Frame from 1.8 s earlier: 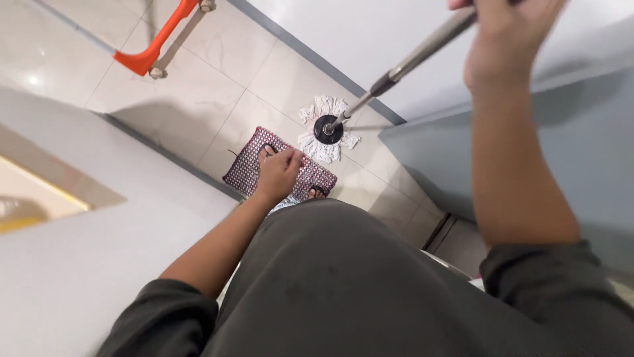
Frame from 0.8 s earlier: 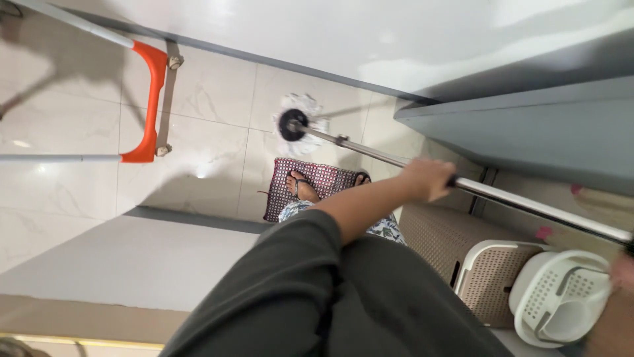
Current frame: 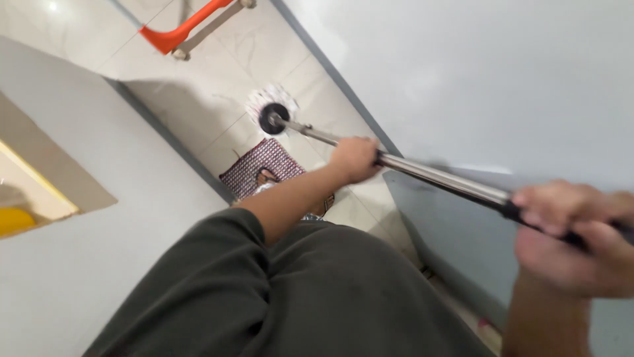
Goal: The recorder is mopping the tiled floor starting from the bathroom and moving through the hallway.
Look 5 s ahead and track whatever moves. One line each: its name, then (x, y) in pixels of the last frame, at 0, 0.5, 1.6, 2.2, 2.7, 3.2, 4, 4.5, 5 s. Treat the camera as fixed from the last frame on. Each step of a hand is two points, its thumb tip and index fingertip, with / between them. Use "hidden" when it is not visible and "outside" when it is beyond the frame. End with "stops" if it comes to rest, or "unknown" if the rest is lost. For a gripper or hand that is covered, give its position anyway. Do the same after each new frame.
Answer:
spin mop with metal handle: (371, 157) (228, 136) (142, 99) (110, 54) outside outside outside outside outside
left hand: (380, 167)/(369, 155) (239, 142)/(237, 125) (174, 118)/(153, 88) (176, 77)/(159, 71) outside outside outside outside outside
right hand: (585, 235)/(570, 230) (280, 182)/(277, 177) (163, 164)/(166, 157) (111, 85)/(103, 83) outside outside outside outside outside

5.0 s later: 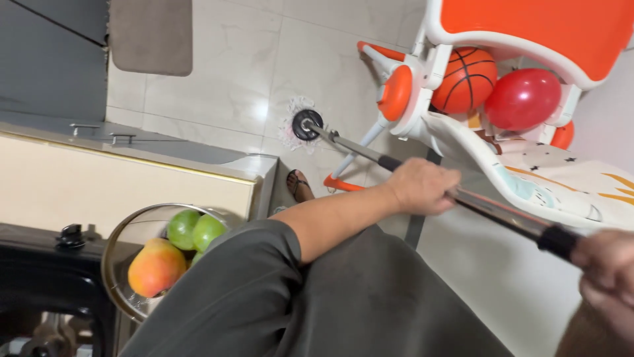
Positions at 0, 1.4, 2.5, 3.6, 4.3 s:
spin mop with metal handle: (396, 167) (304, 59) outside outside outside
left hand: (451, 198)/(446, 188) (324, 105)/(321, 71) outside outside outside
right hand: (583, 282)/(610, 286) (353, 147)/(353, 138) outside outside outside

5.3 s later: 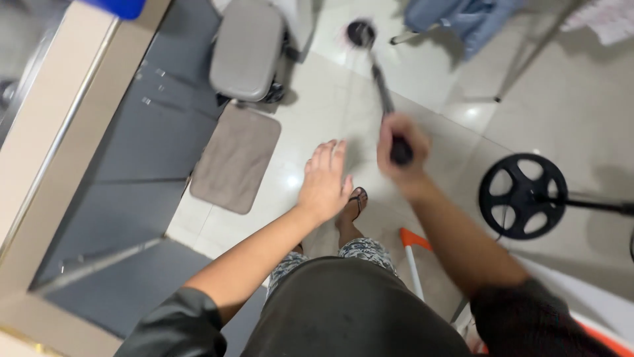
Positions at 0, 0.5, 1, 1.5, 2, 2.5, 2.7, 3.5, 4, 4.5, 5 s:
spin mop with metal handle: (379, 82) (450, 85) (523, 172) outside (519, 114) (533, 147) (613, 57) (491, 179) outside (633, 112) (542, 174)
left hand: (352, 182)/(344, 143) (423, 173)/(425, 128) (501, 225)/(537, 226) (458, 55)/(484, 24) (490, 164)/(511, 171) (500, 184)/(508, 196) (492, 95)/(523, 91) (462, 216)/(477, 228) (534, 125)/(573, 132) (500, 115)/(538, 109) (483, 216)/(495, 231)
right hand: (387, 130)/(395, 132) (471, 190)/(474, 183) (625, 316)/(629, 309) (537, 26)/(545, 20) (527, 210)/(545, 203) (536, 247)/(539, 254) (554, 137)/(565, 135) (469, 305)/(475, 303) (590, 157)/(588, 160) (568, 140)/(588, 137) (569, 250)/(577, 251)

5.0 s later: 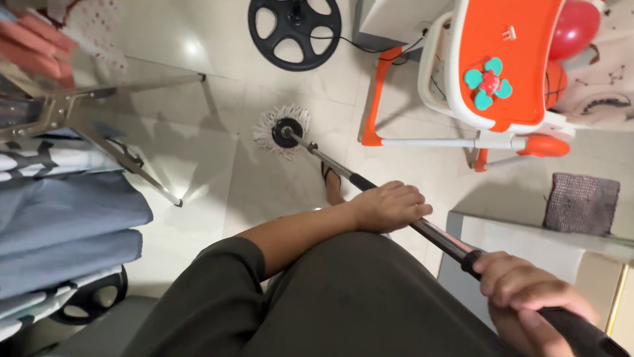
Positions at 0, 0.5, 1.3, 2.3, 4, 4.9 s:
spin mop with metal handle: (369, 188) (242, 8) outside outside outside outside
left hand: (413, 215)/(427, 206) (280, 165)/(256, 138) (288, 71)/(280, 27) outside outside outside
right hand: (524, 312)/(522, 303) (310, 42)/(310, 40) outside outside outside outside

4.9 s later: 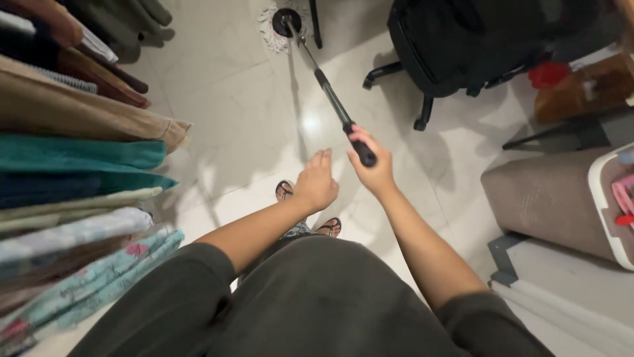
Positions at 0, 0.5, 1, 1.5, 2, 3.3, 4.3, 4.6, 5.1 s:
spin mop with metal handle: (322, 79) (384, 171) (230, 44) (296, 55) (367, 73) (335, 95) (319, 85) outside outside
left hand: (331, 182)/(327, 152) (405, 191)/(409, 184) (267, 109)/(254, 87) (361, 81)/(346, 55) (414, 74)/(419, 52) (383, 76)/(379, 73) (361, 106)/(365, 103) (277, 80)/(276, 60) (272, 102)/(262, 89)
right hand: (349, 152)/(352, 139) (550, 243)/(534, 253) (325, 77)/(317, 74) (398, 65)/(395, 58) outside/(575, 3) outside (464, 106)/(465, 101) (332, 8)/(338, 9) outside

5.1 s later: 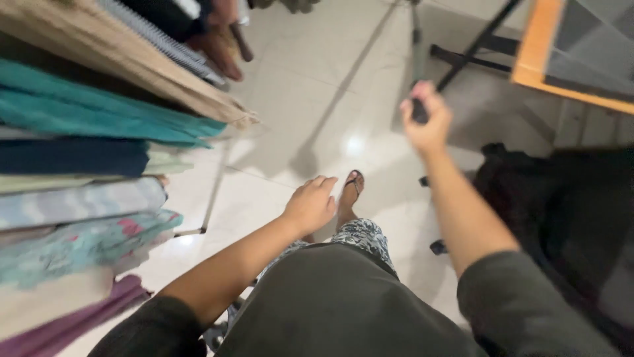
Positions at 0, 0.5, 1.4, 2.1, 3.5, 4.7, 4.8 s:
spin mop with metal handle: (417, 42) (425, 244) (432, 26) (511, 93) (455, 23) outside outside
left hand: (331, 200)/(335, 179) (430, 289)/(456, 293) (413, 153)/(423, 118) (521, 160)/(534, 150) (456, 51)/(470, 68) outside outside
right hand: (408, 102)/(416, 93) outside (438, 122)/(451, 97) outside unknown

